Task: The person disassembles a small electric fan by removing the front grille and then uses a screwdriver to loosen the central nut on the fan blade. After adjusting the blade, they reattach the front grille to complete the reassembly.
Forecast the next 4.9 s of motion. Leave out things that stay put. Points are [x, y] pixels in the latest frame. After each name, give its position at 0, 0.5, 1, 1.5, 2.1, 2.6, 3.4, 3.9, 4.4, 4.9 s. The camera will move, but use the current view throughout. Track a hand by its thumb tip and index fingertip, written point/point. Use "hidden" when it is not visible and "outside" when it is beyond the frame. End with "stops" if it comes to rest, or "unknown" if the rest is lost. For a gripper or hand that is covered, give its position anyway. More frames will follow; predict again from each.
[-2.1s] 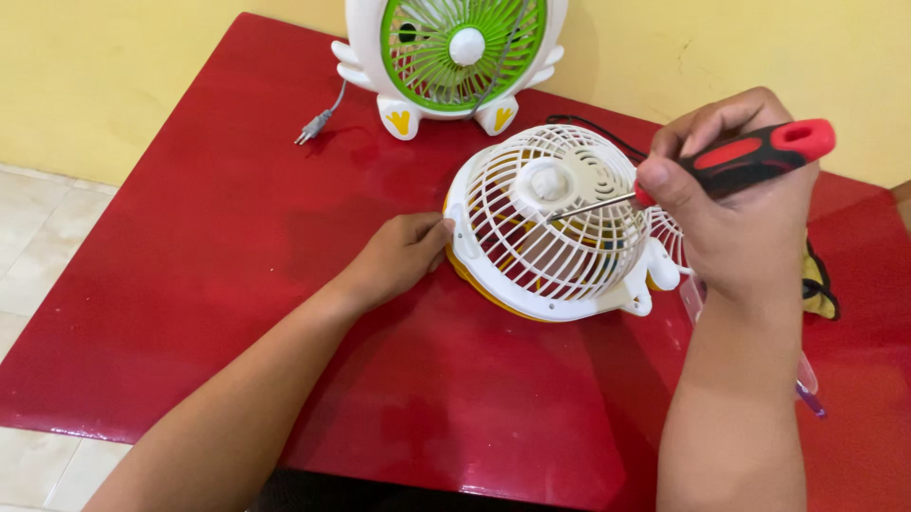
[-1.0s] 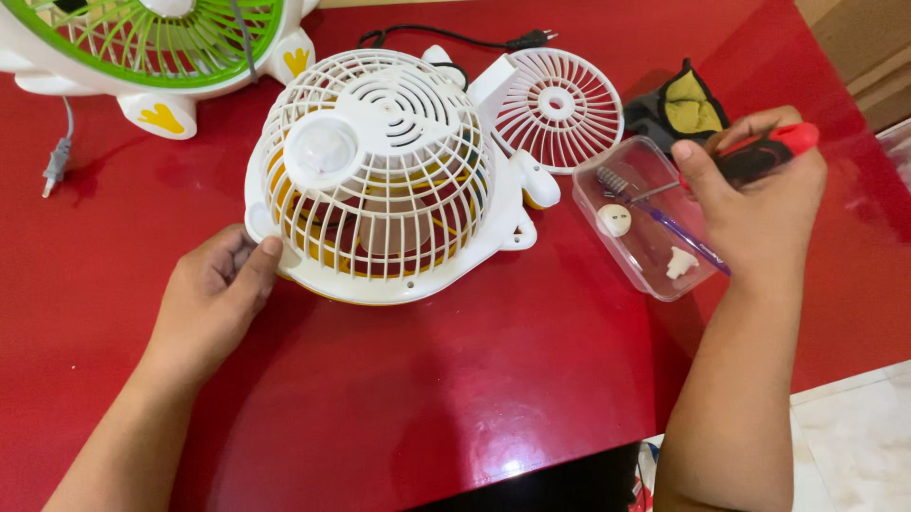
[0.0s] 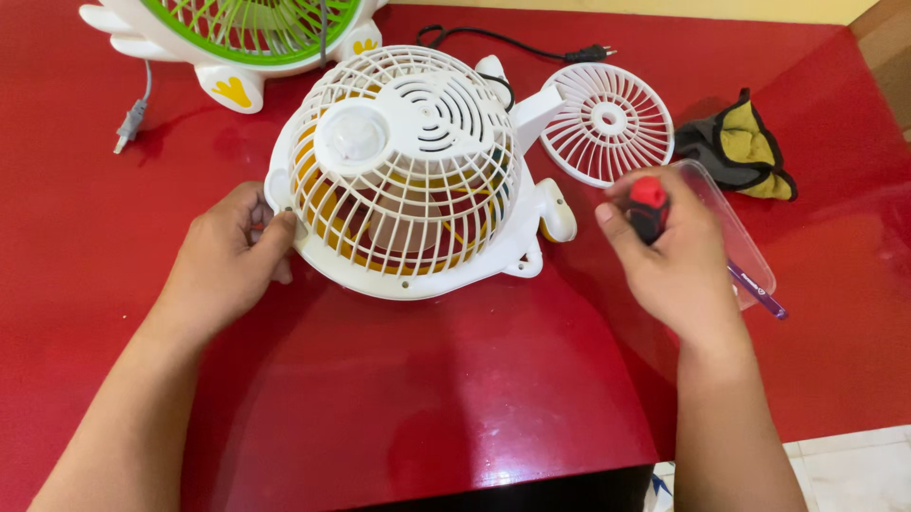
red and black screwdriver: [646, 216] [557, 240] [540, 273] [548, 207] [569, 245] [576, 272] [583, 294] [587, 275] [613, 242] [607, 214]
white fan body with blade: [406, 171] [381, 172] [345, 180] [343, 180] [379, 181] [377, 162] [382, 147] [372, 131] [386, 128] [393, 173]
yellow front grille: [394, 208] [372, 207] [337, 210] [333, 214] [364, 194] [363, 143] [376, 95] [365, 90] [364, 88] [362, 204]
left hand: [289, 214]/[286, 222] [258, 207]/[264, 200] [197, 168]/[224, 172] [202, 184]/[201, 130] [242, 164]/[266, 142] [218, 164]/[237, 118] [222, 173]/[216, 106] [218, 168]/[208, 104] [222, 176]/[210, 99] [193, 159]/[232, 92]
right hand: [602, 210]/[620, 193] [528, 257]/[538, 214] [510, 298]/[499, 251] [503, 207]/[517, 141] [521, 222]/[541, 186] [525, 231]/[553, 209] [541, 228]/[562, 231] [552, 227]/[563, 213] [564, 206]/[582, 181] [557, 191]/[576, 165]

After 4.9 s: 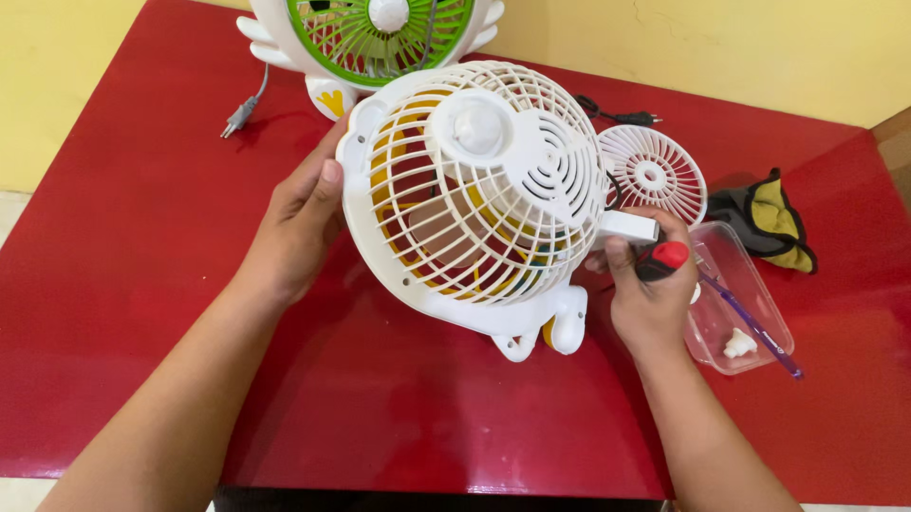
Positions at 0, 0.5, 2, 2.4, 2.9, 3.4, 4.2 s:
red and black screwdriver: [656, 263] [679, 255] [696, 272] [690, 271] [694, 274] [669, 281] [712, 277]
white fan body with blade: [477, 199] [492, 214] [641, 136] [635, 127] [620, 125] [599, 135] [561, 203]
yellow front grille: [450, 220] [462, 261] [350, 229] [303, 221] [285, 225] [234, 240] [234, 240]
left hand: [332, 163]/[359, 116] [330, 157]/[380, 125] [236, 145]/[258, 140] [182, 161]/[184, 152] [211, 140]/[195, 110] [431, 303]/[442, 244] [490, 322]/[537, 273]
right hand: [613, 236]/[632, 217] [636, 227]/[643, 209] [703, 226]/[696, 223] [699, 228]/[695, 220] [699, 228]/[695, 226] [676, 236]/[669, 227] [672, 275]/[677, 249]

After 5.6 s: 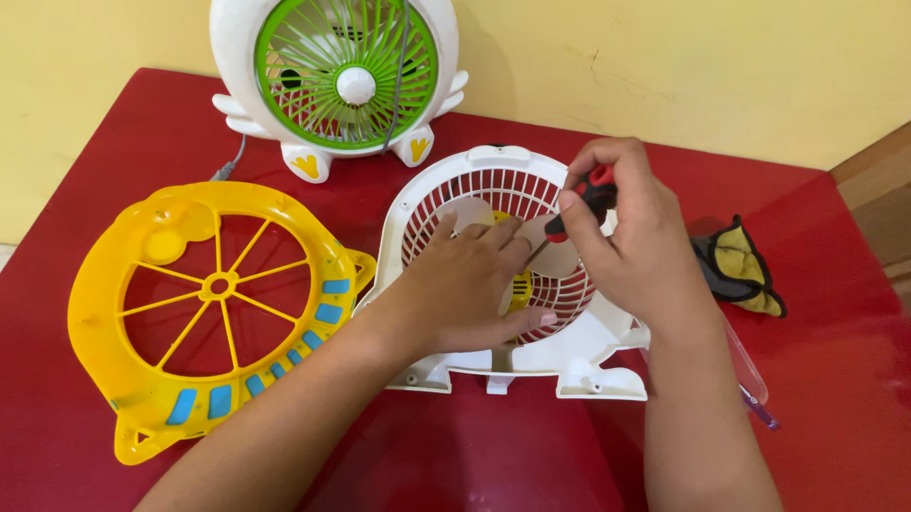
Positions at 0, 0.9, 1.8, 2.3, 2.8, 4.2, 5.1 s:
red and black screwdriver: [574, 215] [538, 233] [550, 238] [546, 233] [552, 220] hidden hidden
white fan body with blade: [505, 267] [500, 272] [508, 273] [507, 273] [509, 271] [510, 287] [504, 278]
left hand: [539, 319]/[523, 240] [505, 339]/[526, 244] [503, 344]/[532, 234] [503, 344]/[530, 240] [511, 346]/[532, 246] [583, 264]/[599, 249] [648, 230]/[633, 230]
right hand: [568, 199]/[589, 175] [510, 241]/[542, 208] [537, 241]/[548, 215] [533, 238]/[559, 209] [551, 242]/[550, 218] [577, 237]/[574, 209] [584, 229]/[578, 223]

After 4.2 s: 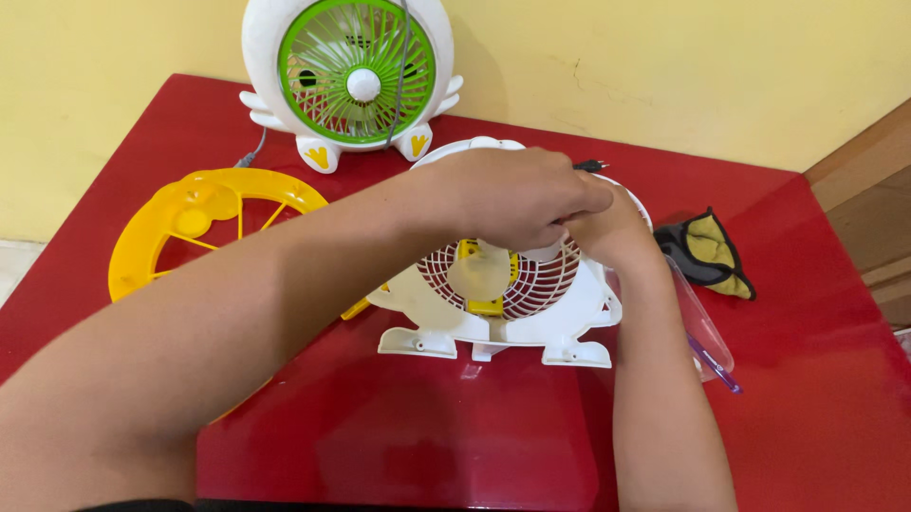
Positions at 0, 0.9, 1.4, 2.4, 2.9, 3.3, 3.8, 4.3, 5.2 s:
red and black screwdriver: hidden hidden hidden [557, 186] [545, 200] [534, 188] [534, 214] [545, 186] [546, 190]
left hand: [555, 228]/[568, 216] [611, 200]/[599, 201] [590, 111]/[580, 164] [575, 188]/[589, 181] [571, 226]/[543, 188] [569, 206]/[525, 165] [553, 193]/[577, 170] [564, 199]/[547, 175] [566, 196]/[585, 168]
right hand: [559, 217]/[556, 193] [566, 212]/[561, 208] [566, 219]/[564, 201] [525, 233]/[529, 179] [524, 247]/[513, 174] [518, 228]/[528, 154] [530, 233]/[534, 162] [519, 225]/[533, 145] [543, 224]/[548, 131]

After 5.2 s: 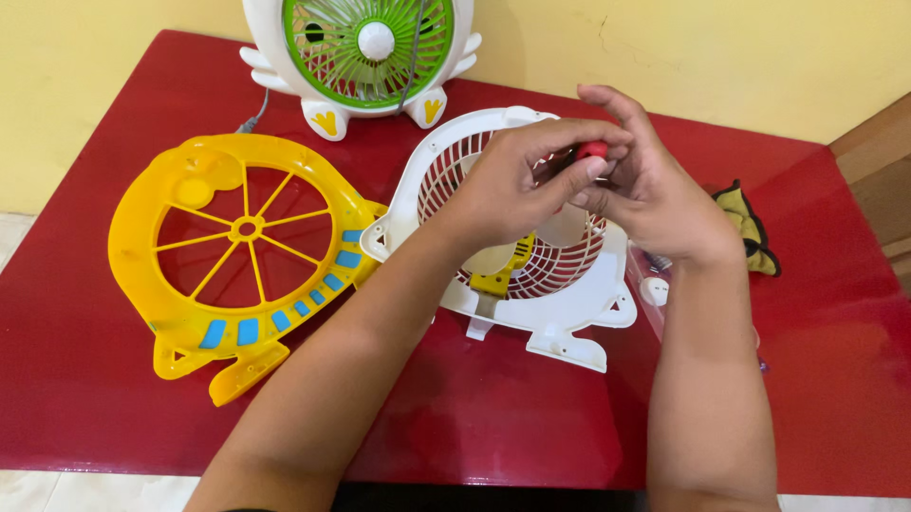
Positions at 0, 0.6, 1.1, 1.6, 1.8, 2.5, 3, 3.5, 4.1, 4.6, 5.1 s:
red and black screwdriver: [578, 161] [555, 144] [557, 170] [549, 179] [556, 184] [552, 183] [554, 170] [551, 173] [554, 155] [559, 154] [560, 160]
white fan body with blade: [508, 236] [508, 236] [508, 236] [509, 226] [510, 227] [514, 228] [512, 227] [507, 227] [504, 218] stops
left hand: [604, 168]/[626, 137] [592, 150]/[563, 118] [531, 147]/[535, 124] [524, 213]/[534, 193] [520, 217]/[532, 193] [526, 215]/[534, 202] [523, 219]/[531, 199] [522, 217]/[528, 199] [521, 221]/[529, 202] stops
right hand: [571, 199]/[581, 93] [552, 166]/[582, 74] [550, 186]/[561, 111] [556, 191]/[552, 165] [571, 188]/[556, 171] [548, 182]/[544, 160] [542, 181]/[544, 156] [550, 167]/[561, 143] [558, 163]/[562, 100] [571, 152]/[553, 109] [581, 159]/[565, 112]

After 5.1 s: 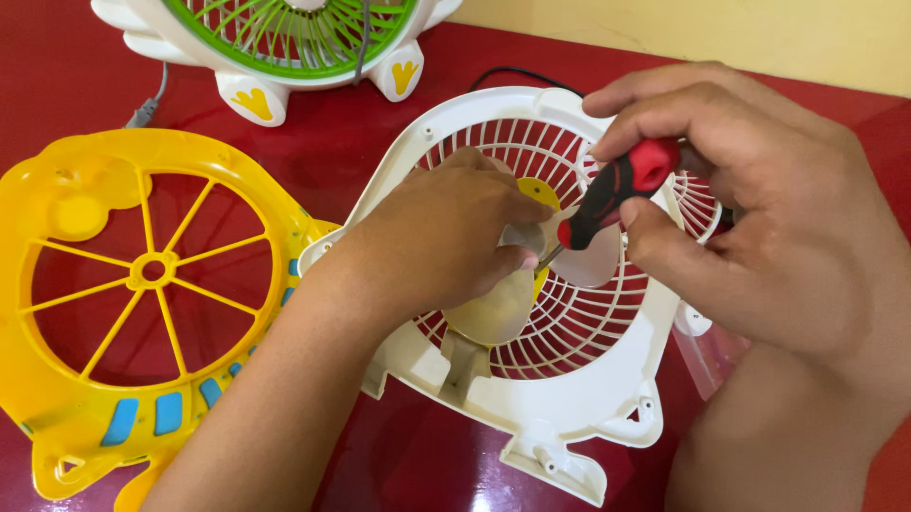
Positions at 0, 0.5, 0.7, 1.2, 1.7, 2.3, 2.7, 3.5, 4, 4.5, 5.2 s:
left hand: [530, 263]/[548, 232] [529, 263]/[542, 245] [532, 263]/[547, 240] [527, 266]/[541, 245] [527, 266]/[539, 246] [526, 265]/[540, 244] [528, 264]/[535, 246] [531, 266]/[544, 231] [523, 265]/[537, 246] stops
right hand: [630, 207]/[607, 129] [611, 199]/[595, 115] [605, 195]/[583, 108] [613, 220]/[577, 137] [637, 216]/[618, 164] [632, 224]/[612, 174] [594, 201]/[599, 156] [569, 227]/[597, 164] [587, 223]/[599, 177] [578, 219]/[594, 171] [627, 225]/[606, 163]

